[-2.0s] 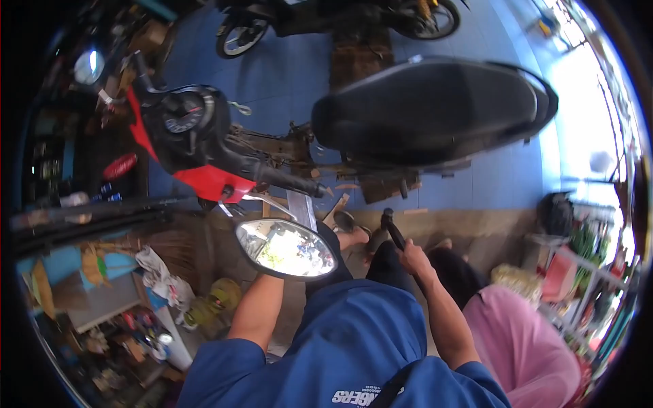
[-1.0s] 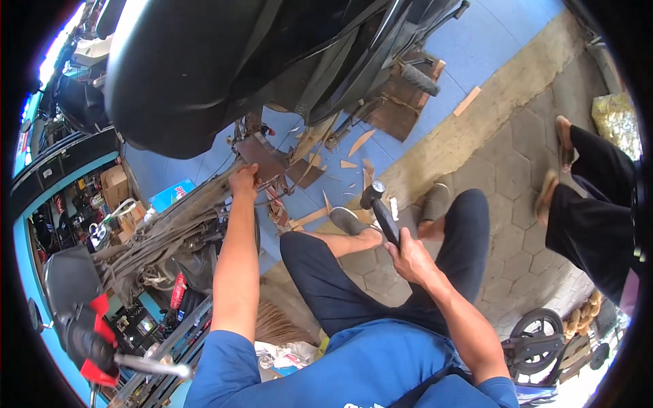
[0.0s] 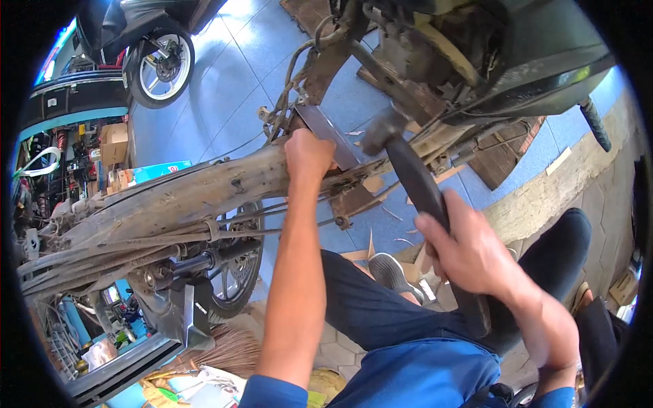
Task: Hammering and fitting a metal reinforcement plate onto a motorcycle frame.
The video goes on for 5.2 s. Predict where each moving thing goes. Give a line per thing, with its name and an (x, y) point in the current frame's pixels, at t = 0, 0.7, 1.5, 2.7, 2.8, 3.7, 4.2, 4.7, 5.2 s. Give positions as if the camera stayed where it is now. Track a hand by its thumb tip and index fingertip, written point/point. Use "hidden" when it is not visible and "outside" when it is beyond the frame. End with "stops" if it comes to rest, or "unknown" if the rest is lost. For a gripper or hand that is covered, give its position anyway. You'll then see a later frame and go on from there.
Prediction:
black-handled hammer: (426, 199) (388, 174) (394, 180) (388, 178) (389, 175) (387, 178) (392, 186) (399, 190) (401, 174)
metal reinforcement plate: (326, 137) (343, 148) (340, 145) (326, 122) stops
left hand: (326, 145)/(320, 151) (317, 132)/(319, 124) (318, 124)/(321, 128) (338, 137)/(334, 142) (337, 140)/(336, 142) (338, 141)/(334, 144) (334, 141)/(329, 144) stops
right hand: (421, 222)/(440, 218) (358, 153)/(369, 170) (369, 167)/(379, 180) (364, 167)/(379, 177) (365, 166)/(380, 176) (356, 160)/(366, 178) (368, 172)/(379, 185) (369, 172)/(381, 182) (374, 157)/(381, 173)

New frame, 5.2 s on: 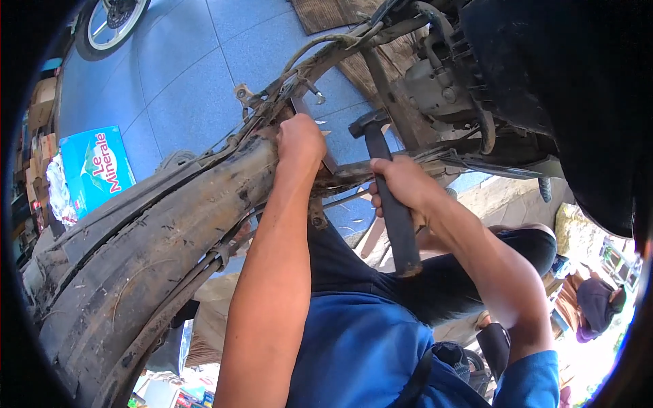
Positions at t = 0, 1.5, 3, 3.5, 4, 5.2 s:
black-handled hammer: (391, 192) (373, 163) (367, 160) (358, 166) (372, 164) (404, 202)
metal reinforcement plate: (304, 112) (307, 125) (309, 126) (311, 132) (309, 128) (321, 150)
left hand: (313, 142)/(306, 137) (349, 181)/(335, 169) (357, 186)/(333, 169) (355, 188)/(342, 174) (355, 179)/(337, 168) (306, 135)/(311, 125)
right hand: (369, 171)/(369, 185) (349, 140)/(356, 155) (341, 131)/(350, 146) (342, 138)/(351, 149) (345, 149)/(350, 165) (380, 187)/(385, 194)

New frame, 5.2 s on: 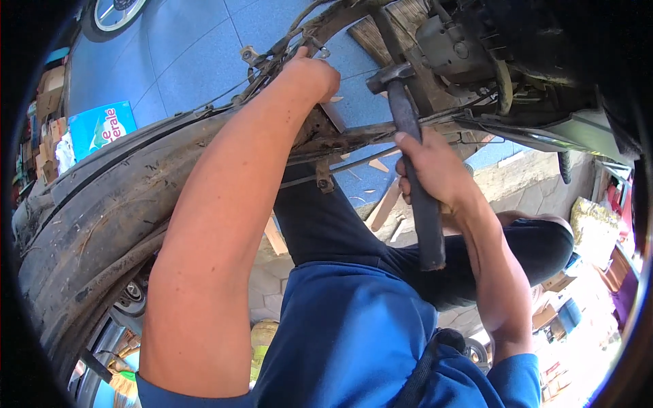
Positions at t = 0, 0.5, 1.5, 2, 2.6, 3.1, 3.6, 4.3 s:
black-handled hammer: (415, 163) (406, 167) (391, 167) (394, 174) (406, 170) (410, 174) (379, 120) (402, 110)
metal reinforcement plate: (331, 112) (331, 113) (339, 120) (338, 123) (337, 122) (312, 80) stops
left hand: (315, 96)/(321, 88) (314, 92)/(321, 87) (317, 90)/(328, 85) (322, 92)/(330, 87) (318, 90)/(328, 86) (346, 117)/(342, 117) (350, 125)/(342, 121) (349, 127)/(341, 126)
right hand: (389, 146)/(396, 155) (386, 130)/(392, 145) (364, 131)/(366, 150) (373, 134)/(371, 156) (376, 132)/(373, 155) (391, 140)/(398, 156) (359, 94)/(370, 106) (364, 80)/(376, 100)

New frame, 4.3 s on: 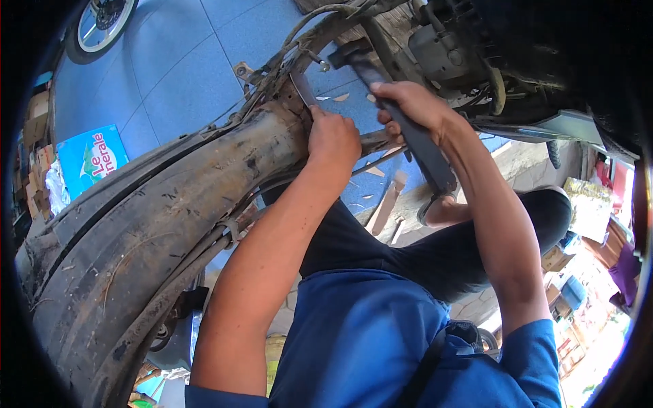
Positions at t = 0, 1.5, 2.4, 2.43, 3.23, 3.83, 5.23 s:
black-handled hammer: (402, 117) (385, 143) (394, 151) (382, 152) (392, 157) (421, 168) (441, 195)
metal reinforcement plate: (306, 94) (324, 120) (324, 122) (325, 122) (304, 89) (305, 94) (302, 84)
left hand: (348, 137)/(340, 136) (300, 96)/(302, 90) (293, 96)/(303, 87) (293, 96)/(304, 86) (327, 122)/(321, 125) (348, 132)/(337, 133) (333, 117)/(335, 113)
right hand: (364, 91)/(376, 109) (359, 120)/(369, 139) (370, 126)/(376, 140) (363, 128)/(369, 143) (368, 142)/(376, 155) (408, 149)/(412, 158) (443, 185)/(444, 198)

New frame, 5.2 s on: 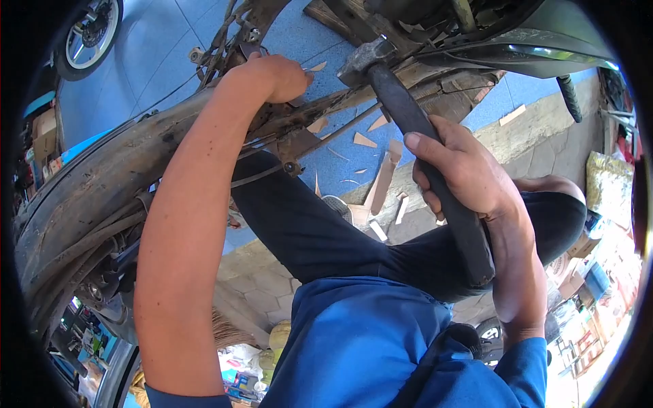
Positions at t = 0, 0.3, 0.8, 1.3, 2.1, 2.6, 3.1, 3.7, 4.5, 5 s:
black-handled hammer: (428, 158) (426, 160) (440, 203) (431, 219) (394, 144) (386, 134) stops
metal reinforcement plate: (255, 56) (256, 56) (258, 53) (300, 91) (312, 97) (303, 97) (309, 72) (265, 63) (267, 83) (269, 76)
left hand: (290, 83)/(298, 80) (293, 86)/(297, 84) (311, 79)/(297, 79) (296, 51)/(291, 47) (308, 125)/(309, 129) (309, 112)/(302, 116) (386, 194)/(379, 193) (298, 86)/(294, 75) (284, 99)/(267, 90) (286, 98)/(271, 92)
right hand: (411, 137)/(420, 157) (408, 147)/(420, 167) (436, 206)/(438, 216) (424, 229)/(429, 232) (375, 137)/(390, 125) (331, 121)/(331, 108) (352, 89)/(351, 92) (314, 92)/(311, 101) (316, 102)/(301, 100) (327, 111)/(317, 106)

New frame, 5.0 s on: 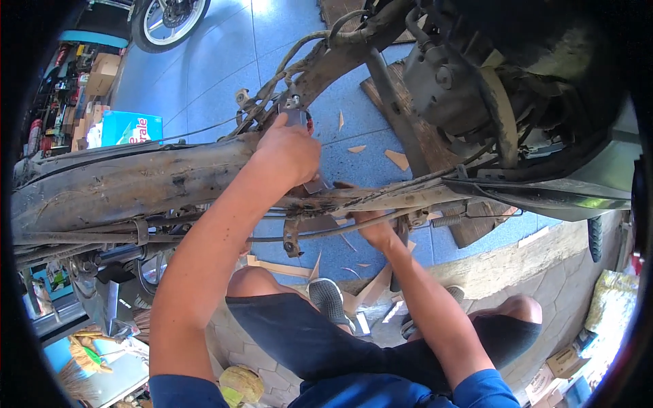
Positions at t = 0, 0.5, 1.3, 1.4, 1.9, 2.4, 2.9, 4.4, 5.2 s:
metal reinforcement plate: (304, 145) (297, 122) (297, 126) (297, 124) (295, 120) (300, 123) (294, 124) (324, 129) (326, 134)
left hand: (311, 176)/(300, 163) (333, 162)/(307, 159) (341, 160)/(314, 163) (346, 162)/(318, 164) (353, 164)/(326, 164) (338, 171)/(329, 171) (335, 168)/(313, 168) (243, 271)/(244, 268) (318, 216)/(288, 209)
right hand: (348, 199)/(341, 190) (356, 192)/(353, 190) (367, 216)/(370, 210) (361, 214)/(363, 209) (359, 212)/(360, 204) (316, 256)/(324, 247) (370, 254)/(383, 248) (335, 163)/(323, 139) (330, 163)/(323, 134)

